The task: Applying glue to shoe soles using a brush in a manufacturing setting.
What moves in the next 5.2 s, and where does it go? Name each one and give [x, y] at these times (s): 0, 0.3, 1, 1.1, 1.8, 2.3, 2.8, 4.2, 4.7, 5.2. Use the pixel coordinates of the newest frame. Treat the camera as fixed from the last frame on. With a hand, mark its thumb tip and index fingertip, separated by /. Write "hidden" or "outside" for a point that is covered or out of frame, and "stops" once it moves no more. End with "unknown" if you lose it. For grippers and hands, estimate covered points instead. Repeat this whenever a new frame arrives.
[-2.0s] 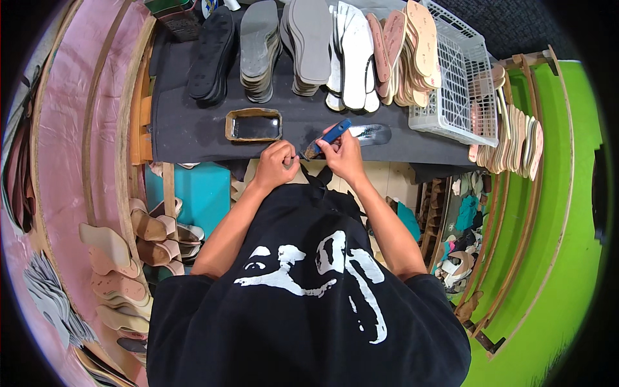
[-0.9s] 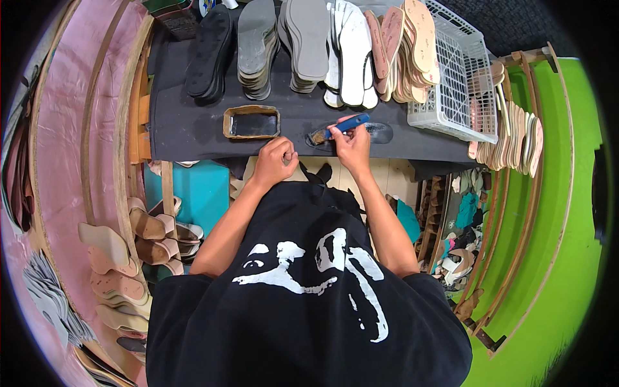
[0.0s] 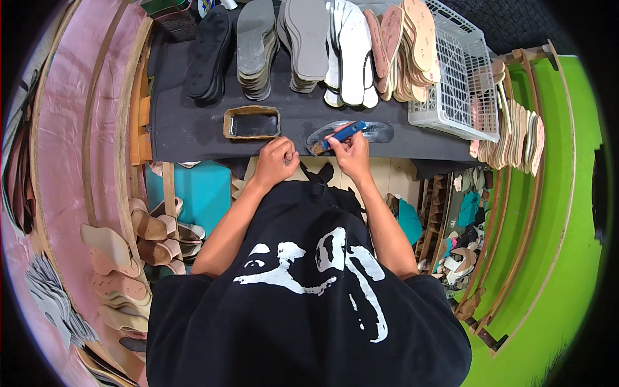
blue-handled glue brush: [339, 137] [338, 136] [367, 152] [381, 146] [354, 139] [398, 134] [406, 136] [409, 123] [410, 130] [406, 149]
left hand: [296, 154]/[288, 156] [295, 153]/[287, 155] [320, 156]/[325, 127] [321, 156]/[326, 126] [321, 152]/[325, 125] [321, 150]/[320, 125] [322, 151]/[318, 127] stops
right hand: [334, 134]/[341, 128] [331, 134]/[337, 128] [364, 149]/[373, 144] [372, 144]/[380, 140] [350, 137]/[354, 134] [389, 132]/[396, 130] [398, 133]/[405, 131] [403, 120]/[409, 119] [402, 127]/[410, 127] [397, 143]/[404, 143]

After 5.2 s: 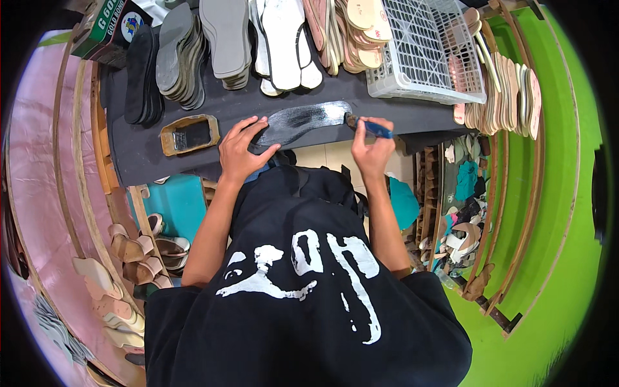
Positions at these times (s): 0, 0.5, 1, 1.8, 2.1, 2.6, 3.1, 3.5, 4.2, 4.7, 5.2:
blue-handled glue brush: [369, 127] [340, 117] [299, 127] [274, 130] [276, 120] [356, 106] [336, 111] [288, 136] [279, 134] [261, 138] [302, 110]
left hand: [275, 144]/[265, 124] [275, 143]/[265, 123] [274, 145]/[260, 114] [254, 144]/[250, 138] [253, 143]/[249, 138] [251, 142]/[249, 138] [249, 142]/[249, 138] [250, 142]/[250, 138] [248, 142]/[248, 138] [248, 143]/[249, 137] [261, 155]/[251, 136]
right hand: [357, 122]/[365, 120] [328, 117]/[335, 113] [290, 128]/[297, 123] [266, 132]/[270, 125] [269, 123]/[276, 115] [338, 101]/[348, 100] [324, 109]/[333, 104] [284, 138]/[289, 129] [276, 139]/[280, 130] [273, 132]/[269, 124] [307, 111]/[307, 105]

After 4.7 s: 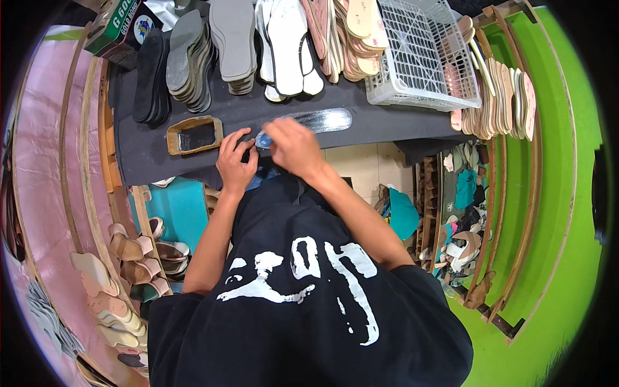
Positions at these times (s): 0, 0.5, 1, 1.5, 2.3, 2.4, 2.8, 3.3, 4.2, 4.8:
blue-handled glue brush: [264, 141] [304, 115] [360, 114] [365, 112] [295, 145] [278, 141] [331, 127] [350, 117] [319, 117] [358, 115]
left hand: [251, 148]/[252, 142] [263, 160]/[253, 141] [263, 159]/[253, 141] [262, 159]/[252, 141] [261, 159]/[252, 141] [259, 160]/[251, 142] [258, 160]/[251, 141] [258, 160]/[251, 141] [251, 169]/[252, 142] [248, 174]/[257, 143]
right hand: [276, 136]/[272, 128] [309, 117]/[308, 111] [347, 111]/[352, 106] [353, 110]/[358, 107] [304, 145]/[300, 134] [278, 144]/[281, 137] [326, 132]/[328, 120] [341, 118]/[343, 109] [307, 119]/[312, 115] [344, 113]/[349, 112]

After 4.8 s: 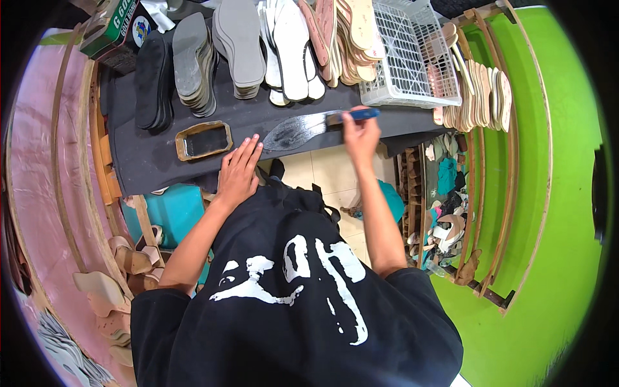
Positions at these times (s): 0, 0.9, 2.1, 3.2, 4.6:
blue-handled glue brush: [354, 116] [278, 155] [282, 155] [326, 134] [229, 135]
black shoe sole: [306, 128] [306, 128] [306, 128] [341, 120] [340, 121]
left hand: [250, 174]/[260, 145] [254, 173]/[263, 144] [253, 174]/[265, 145] [249, 173]/[251, 167] [305, 158]/[305, 129]
right hand: [342, 115]/[346, 114] [289, 148]/[287, 140] [288, 150]/[288, 145] [329, 125]/[332, 123] [341, 137]/[350, 126]

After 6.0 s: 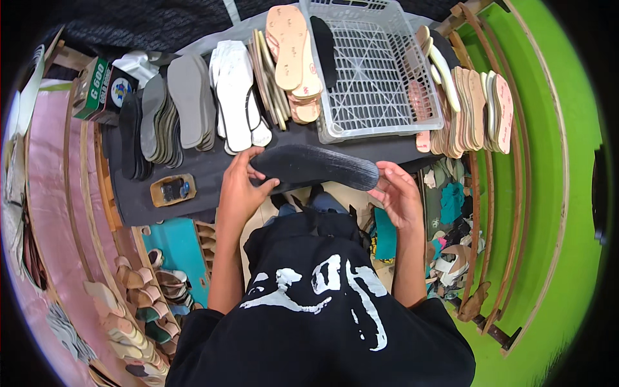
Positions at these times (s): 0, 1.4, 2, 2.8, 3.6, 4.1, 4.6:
black shoe sole: [314, 164] [320, 57] [319, 56] [324, 46] stops
left hand: [277, 182]/[263, 151] [310, 23]/[319, 23] [310, 23]/[320, 21] [274, 173]/[272, 156] [223, 209]/[219, 196] [139, 179]/[126, 167] [142, 175]/[131, 158]
right hand: [389, 169]/[379, 163] [328, 94]/[328, 90] [335, 91]/[331, 90] [292, 166]/[281, 151] [249, 183]/[248, 163] [143, 185]/[144, 161] [145, 177]/[153, 155]

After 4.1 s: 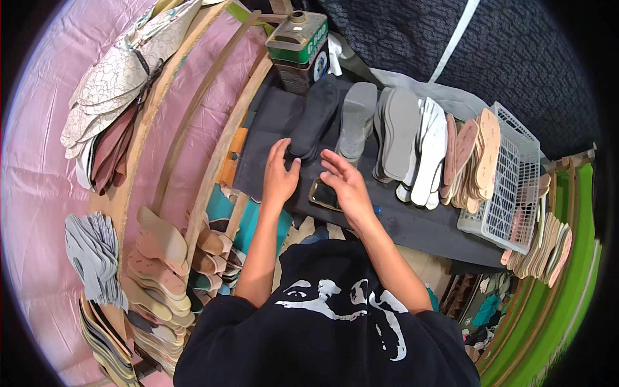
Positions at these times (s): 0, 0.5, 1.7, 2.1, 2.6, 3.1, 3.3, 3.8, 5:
blue-handled glue brush: [375, 209] [375, 209] [375, 209] [375, 209] [375, 209] [362, 209] [358, 202] [340, 192] [420, 231]
black shoe sole: [315, 116] [315, 116] [359, 205] [400, 243] [396, 222] stops
left hand: [296, 160]/[287, 139] [295, 157]/[294, 133] [274, 170]/[312, 168] [353, 231]/[364, 226] [339, 223]/[337, 211] [331, 210]/[320, 170] [331, 208]/[321, 173] [332, 211]/[326, 175] [364, 233]/[375, 214]
right hand: [321, 176]/[324, 152] [307, 164]/[317, 146] [421, 244]/[421, 220] [440, 250]/[442, 245] [432, 234]/[435, 227] [354, 206]/[358, 191] [352, 199]/[357, 193] [341, 191]/[348, 190] [409, 226]/[414, 226]

